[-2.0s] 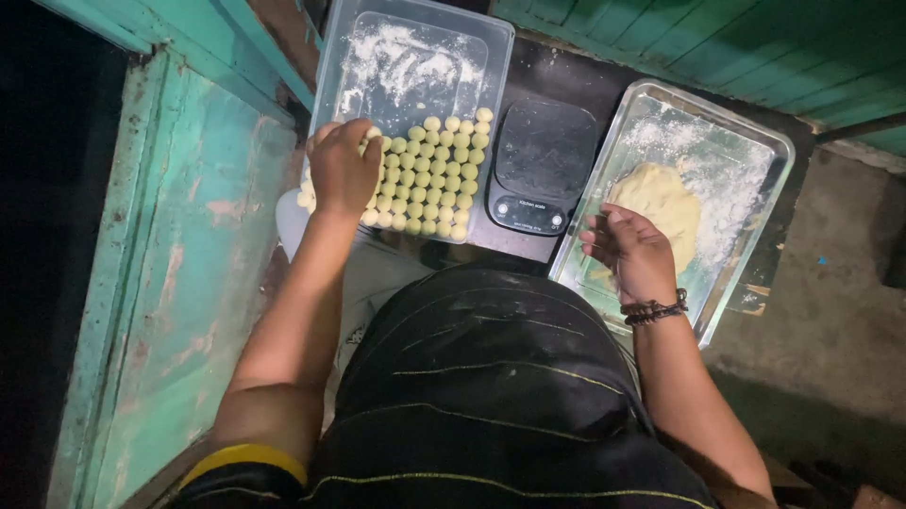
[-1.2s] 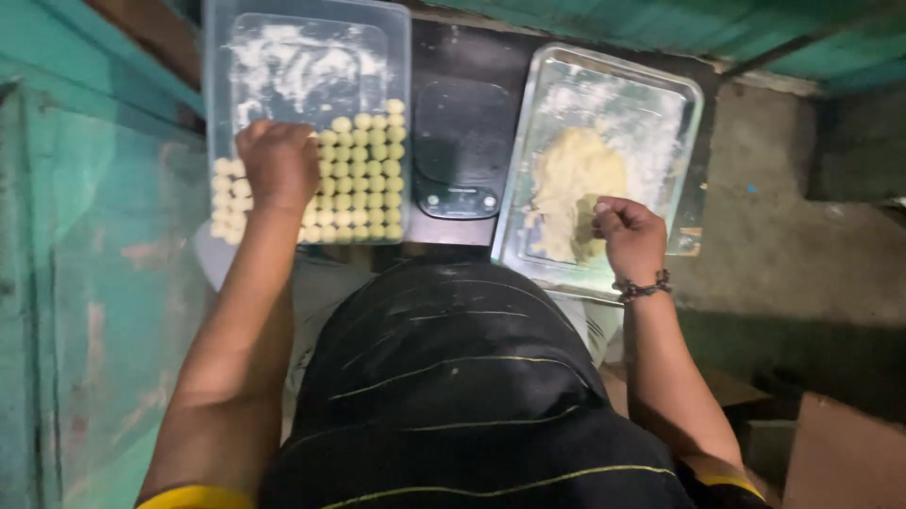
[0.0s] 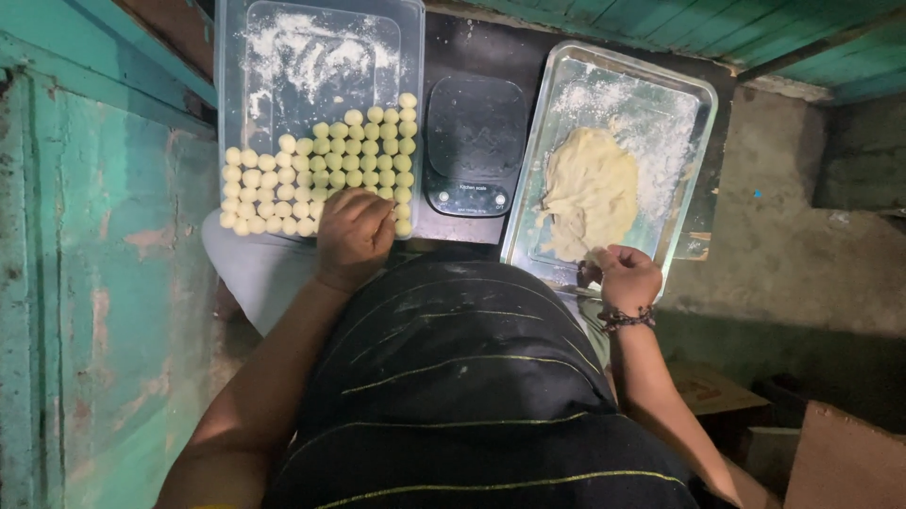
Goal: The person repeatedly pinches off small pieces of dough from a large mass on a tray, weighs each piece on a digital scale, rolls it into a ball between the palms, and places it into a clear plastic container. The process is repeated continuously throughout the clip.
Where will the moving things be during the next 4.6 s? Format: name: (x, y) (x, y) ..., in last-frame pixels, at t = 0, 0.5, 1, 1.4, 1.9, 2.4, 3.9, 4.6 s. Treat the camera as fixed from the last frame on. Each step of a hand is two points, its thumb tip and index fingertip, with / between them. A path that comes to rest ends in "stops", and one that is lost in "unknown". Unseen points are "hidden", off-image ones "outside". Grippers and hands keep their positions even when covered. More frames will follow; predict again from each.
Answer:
small pale dough ball: hidden hidden hidden (586, 212) (487, 156) (479, 156) stops
left hand: (392, 211)/(394, 205) (394, 217)/(394, 210) (366, 229)/(365, 226) (340, 239)/(338, 235) (319, 250)/(317, 249) stops
right hand: (600, 251)/(605, 255) (594, 255)/(606, 247) (609, 257)/(613, 251) (575, 230)/(581, 203) (490, 162)/(491, 151) (487, 167)/(474, 146) (533, 208)/(534, 205) (487, 151)/(482, 147)

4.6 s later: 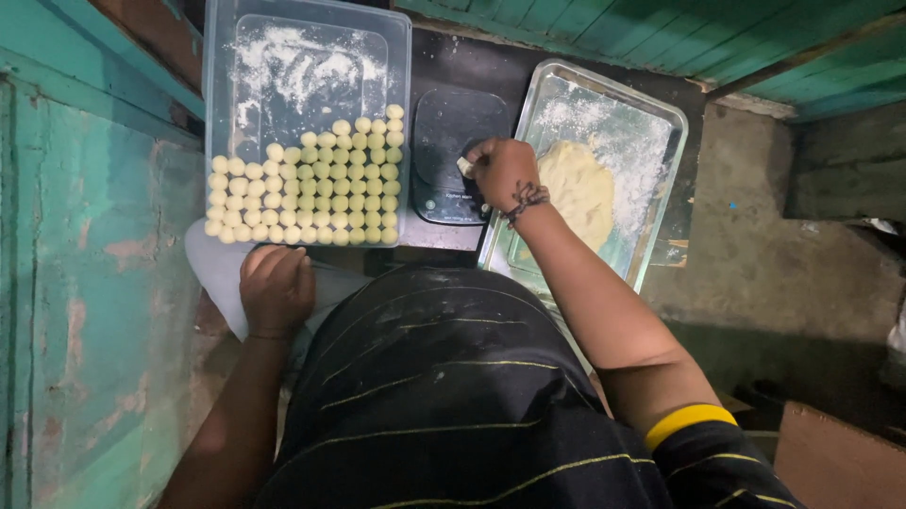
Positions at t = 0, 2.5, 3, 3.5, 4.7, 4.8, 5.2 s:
small pale dough ball: (464, 165) hidden hidden hidden hidden hidden (458, 189)
left hand: (307, 256)/(306, 256) (458, 150)/(406, 125) (458, 175)/(450, 180) (506, 217)/(484, 124) (402, 224)/(378, 163) (471, 219)/(441, 98) (474, 198)/(467, 173)
right hand: (475, 162)/(470, 158) (527, 291)/(535, 177) (554, 298)/(559, 208) (547, 150)/(414, 125) (491, 235)/(462, 163) (445, 197)/(395, 175) (477, 152)/(430, 130)

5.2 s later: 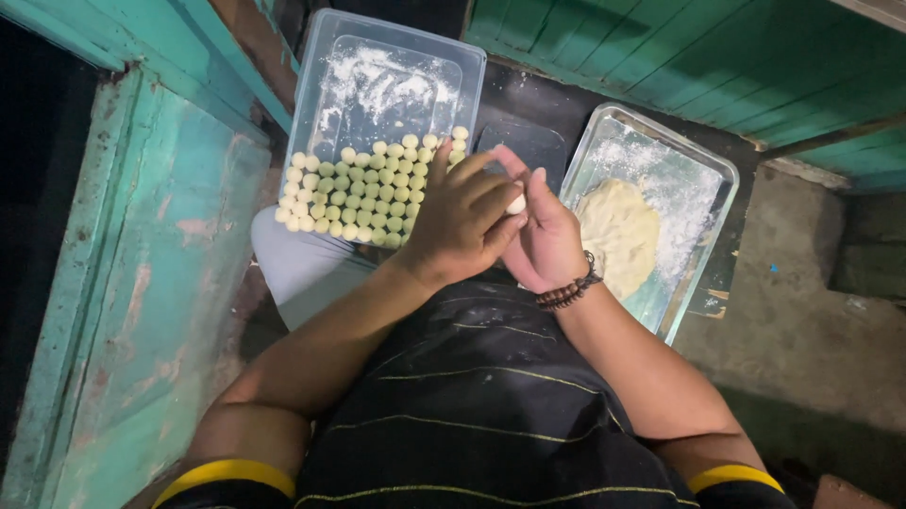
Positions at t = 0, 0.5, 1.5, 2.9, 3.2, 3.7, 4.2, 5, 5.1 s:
small pale dough ball: (515, 204) (360, 141) stops
small pale dough ball: hidden hidden hidden hidden hidden (593, 240) (565, 218) (528, 190) (528, 190)
left hand: (527, 215)/(524, 191) (371, 147)/(362, 136) (373, 166)/(370, 144) (397, 215)/(397, 207) (390, 221)/(389, 212) (365, 240)/(366, 234) (357, 255)/(357, 249) stops
right hand: (538, 172)/(495, 148) (589, 197)/(576, 186) (606, 287)/(628, 291) (610, 289)/(618, 290) (611, 305)/(617, 303) (583, 245)/(584, 232) (518, 189)/(516, 186) (520, 267)/(540, 270) (524, 268)/(544, 269)

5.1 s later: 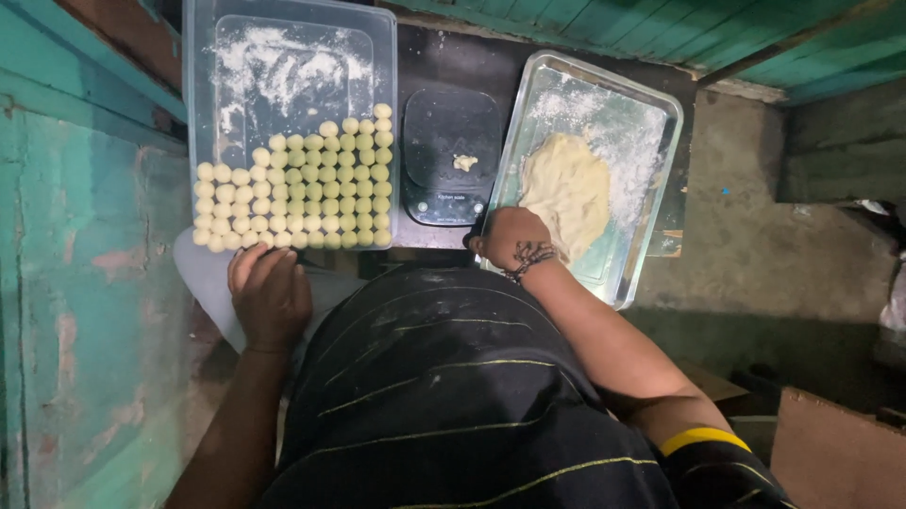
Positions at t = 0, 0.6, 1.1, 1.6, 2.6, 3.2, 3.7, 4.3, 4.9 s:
right hand: (475, 246)/(496, 244) (561, 242)/(575, 238) (582, 247)/(593, 245) (492, 178)/(488, 174) (476, 174)/(471, 157) (544, 202)/(550, 197) (531, 214)/(538, 207) (469, 164)/(473, 159) (454, 177)/(462, 168)

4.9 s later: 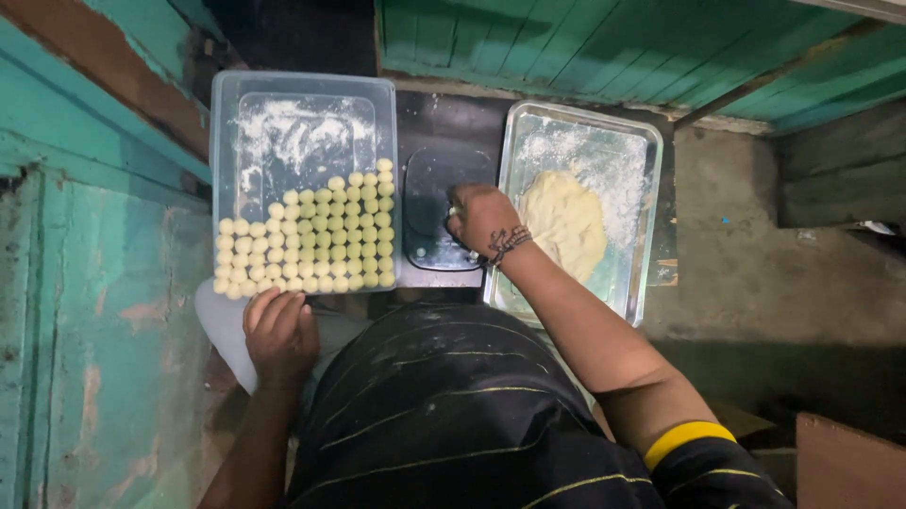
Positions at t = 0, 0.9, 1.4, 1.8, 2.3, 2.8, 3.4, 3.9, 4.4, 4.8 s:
left hand: (306, 305)/(306, 296) (373, 197)/(390, 182) (496, 228)/(456, 171) (488, 290)/(470, 196) (404, 295)/(404, 213) (480, 290)/(460, 192) (504, 313)/(501, 227) (434, 295)/(407, 223) (471, 259)/(443, 172) (446, 250)/(410, 165)
right hand: (452, 219)/(459, 211) (421, 248)/(396, 228) (490, 198)/(413, 166) (509, 206)/(417, 162) (510, 326)/(507, 245) (507, 200)/(393, 184) (495, 251)/(441, 191) (506, 308)/(491, 224) (488, 195)/(375, 195) (417, 241)/(377, 235)

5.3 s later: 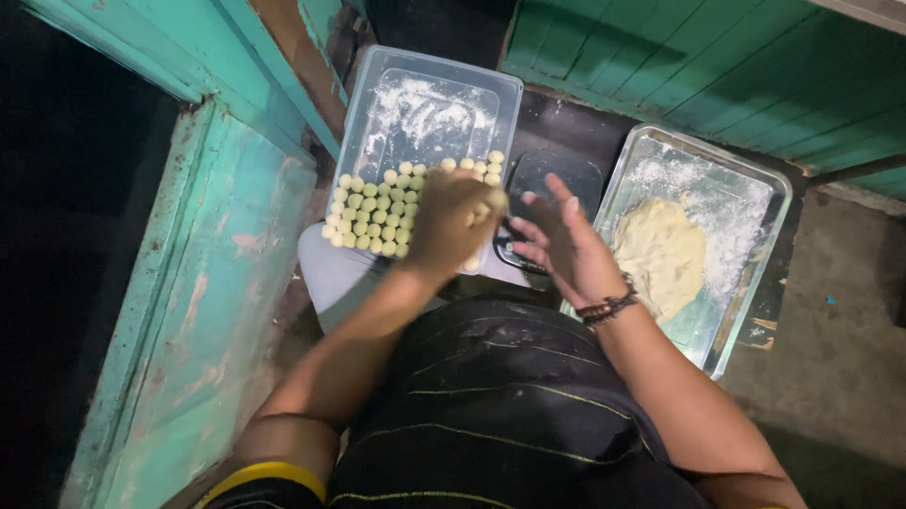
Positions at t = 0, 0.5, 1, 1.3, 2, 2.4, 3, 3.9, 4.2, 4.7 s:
small pale dough ball: (495, 202) (432, 187) (380, 175) stops
small pale dough piece: hidden hidden hidden hidden hidden (662, 305) (679, 297) (714, 282) (606, 237) (556, 211)
left hand: (492, 201)/(493, 196) (376, 183)/(374, 175) (386, 183)/(382, 169) (417, 226)/(417, 216) (413, 284)/(413, 271) (411, 282)/(411, 271) (409, 280)/(408, 270) stops
right hand: (573, 195)/(548, 175) (701, 260)/(696, 254) (669, 302)/(678, 314) (652, 305)/(670, 309) (653, 311)/(667, 302) (663, 305)/(676, 302) (657, 317)/(670, 299) (702, 289)/(707, 280) (606, 244)/(602, 229) (561, 216)/(558, 208)

